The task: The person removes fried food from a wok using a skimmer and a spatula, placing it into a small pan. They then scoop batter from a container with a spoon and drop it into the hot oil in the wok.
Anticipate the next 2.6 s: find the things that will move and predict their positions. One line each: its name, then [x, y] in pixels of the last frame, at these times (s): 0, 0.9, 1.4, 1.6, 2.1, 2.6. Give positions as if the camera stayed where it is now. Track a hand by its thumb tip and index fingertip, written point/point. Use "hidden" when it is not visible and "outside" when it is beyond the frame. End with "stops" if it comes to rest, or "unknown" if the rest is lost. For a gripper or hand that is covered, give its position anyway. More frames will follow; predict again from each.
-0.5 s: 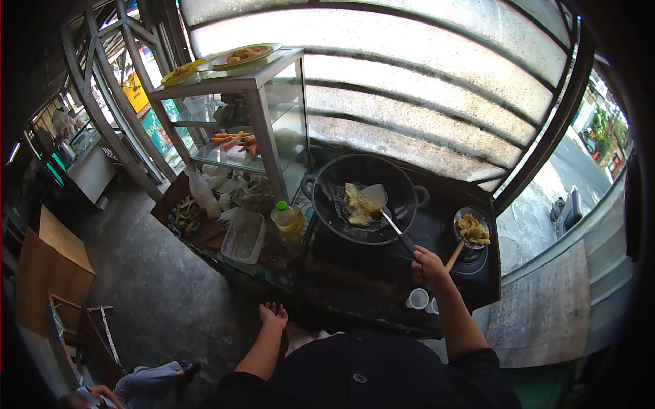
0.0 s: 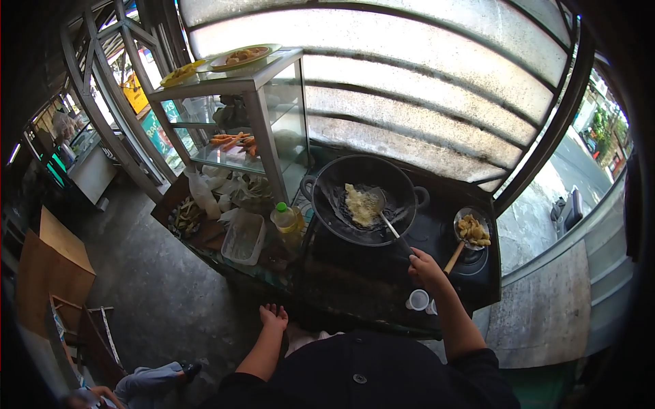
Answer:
metal spatula with black handle: [388, 223] [401, 217] [394, 208] [402, 202] [396, 201] [396, 199]
right hand: [410, 257]/[404, 250] [421, 254]/[417, 247] [420, 251]/[417, 239] [425, 250]/[427, 232] [429, 256]/[429, 233] [426, 251]/[427, 232]

